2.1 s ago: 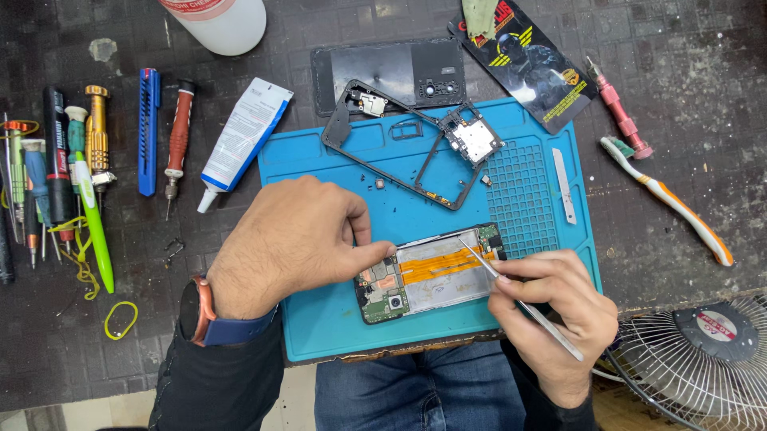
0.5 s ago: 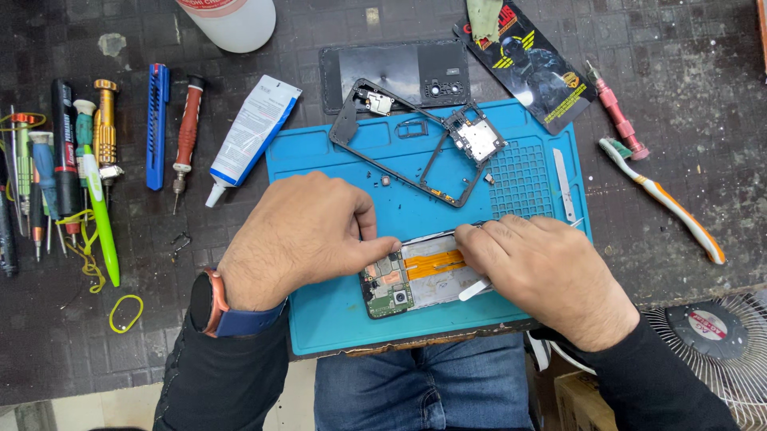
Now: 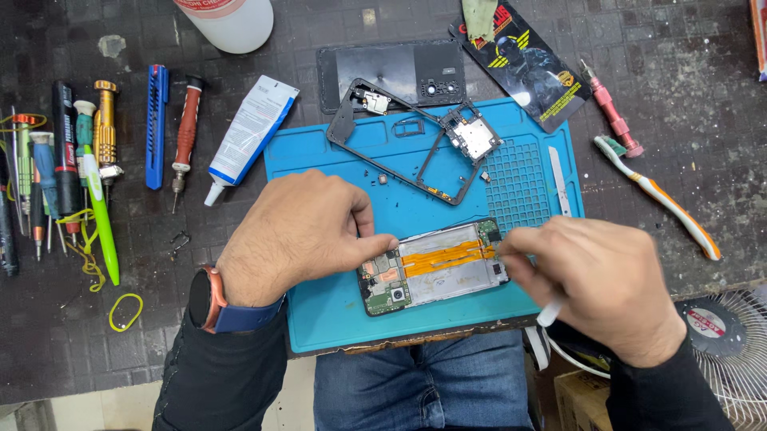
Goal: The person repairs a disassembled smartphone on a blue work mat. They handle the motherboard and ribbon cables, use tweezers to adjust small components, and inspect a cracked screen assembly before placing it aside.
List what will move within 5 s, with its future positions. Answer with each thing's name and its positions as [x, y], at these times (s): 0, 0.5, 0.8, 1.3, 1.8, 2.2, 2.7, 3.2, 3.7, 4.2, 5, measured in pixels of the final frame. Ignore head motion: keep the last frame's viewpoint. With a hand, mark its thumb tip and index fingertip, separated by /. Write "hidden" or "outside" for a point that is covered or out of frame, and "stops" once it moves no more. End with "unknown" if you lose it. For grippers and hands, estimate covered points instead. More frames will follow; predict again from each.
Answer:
metal tweezers: [556, 304] [616, 179] [610, 187] [698, 296] [481, 246] [479, 249] [482, 251] [474, 273] [492, 286] [517, 254] [536, 288]
thin black antenna cable: [504, 195] [575, 156] [571, 144] [572, 135] stops
left hand: [384, 247]/[353, 241] [385, 245]/[354, 239] [386, 246]/[355, 240] [385, 248]/[354, 242] [386, 249]/[356, 239] [388, 245]/[350, 239] [392, 243]/[357, 234] [398, 244]/[392, 237] stops
right hand: [507, 259]/[516, 243] [590, 182]/[614, 181] [584, 187]/[606, 181] [653, 286]/[617, 250] [471, 250]/[473, 238] [473, 253]/[474, 241] [473, 252]/[477, 242] [452, 268]/[471, 257] [461, 275]/[471, 263] [505, 266]/[510, 247] [526, 292]/[552, 263]

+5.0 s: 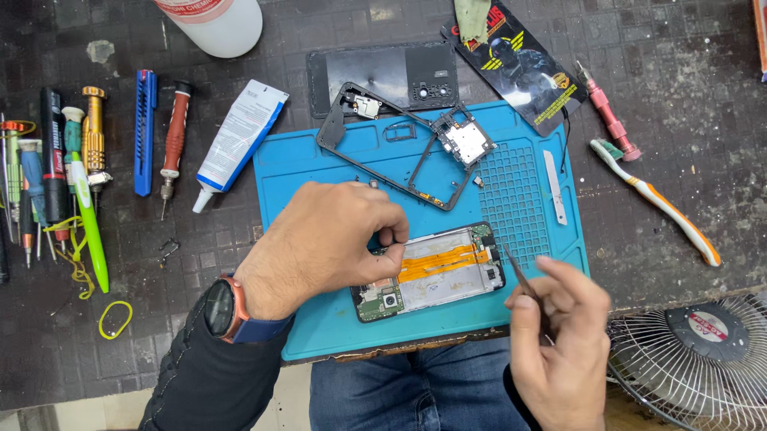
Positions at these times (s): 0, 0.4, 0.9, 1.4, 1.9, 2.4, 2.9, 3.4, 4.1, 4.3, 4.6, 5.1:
metal tweezers: [530, 293] [449, 273] [438, 275] [439, 272] [459, 266] [461, 265] [458, 280] [441, 269] [444, 268] [450, 269] [459, 264] [463, 264]
right hand: [520, 297]/[546, 267] [449, 284]/[458, 268] [437, 282]/[444, 267] [439, 279]/[447, 266] [459, 275]/[469, 264] [462, 275]/[472, 263] [461, 292]/[468, 273] [444, 287]/[449, 266] [447, 285]/[453, 265] [450, 281]/[457, 263] [461, 275]/[468, 259] [467, 276]/[471, 257]

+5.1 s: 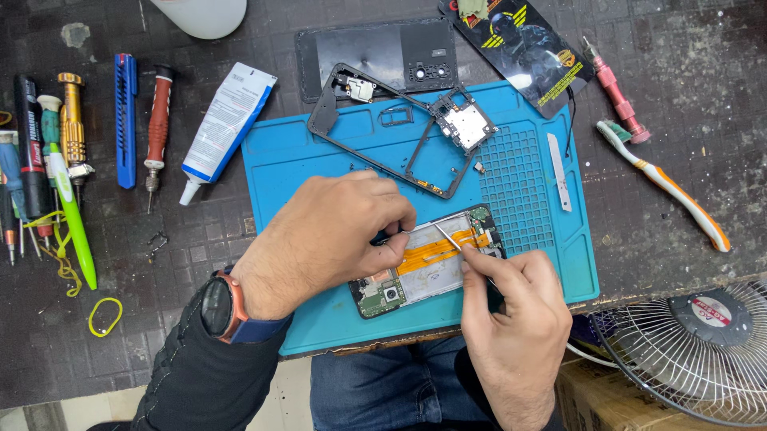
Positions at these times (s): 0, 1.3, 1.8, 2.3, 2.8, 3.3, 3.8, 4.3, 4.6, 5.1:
metal tweezers: [465, 254] [490, 245] [503, 252] [530, 230] [515, 249] [495, 310] [495, 304] stops
left hand: [404, 238]/[399, 230] [399, 244]/[393, 233] [460, 236]/[455, 217] [459, 235]/[456, 223] [463, 231]/[457, 216] [457, 228]/[452, 216] stops
right hand: [469, 266]/[473, 247] [492, 262]/[495, 237] [501, 261]/[512, 237] [529, 233]/[541, 215] [509, 250]/[517, 232] [480, 270]/[481, 245] [484, 266]/[482, 239] stops

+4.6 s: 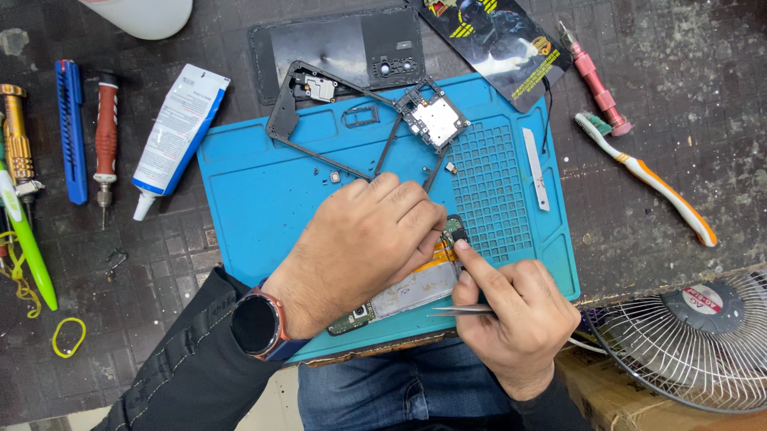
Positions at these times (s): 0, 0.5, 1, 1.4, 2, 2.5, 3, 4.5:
metal tweezers: [475, 310] [472, 311] [467, 303] [467, 295] [470, 296] [470, 299] stops
left hand: [436, 237]/[430, 221] [434, 238]/[432, 220] [435, 237]/[430, 219] [435, 238]/[430, 220] [434, 243]/[434, 226] [436, 243]/[432, 224] [429, 240]/[432, 224] [419, 243]/[431, 226]
right hand: [468, 269]/[463, 242] [467, 268]/[461, 240] [463, 271]/[448, 235] [466, 271]/[449, 232] [475, 268]/[460, 231] [482, 268]/[465, 232] [480, 269]/[466, 233] [477, 271]/[460, 236]

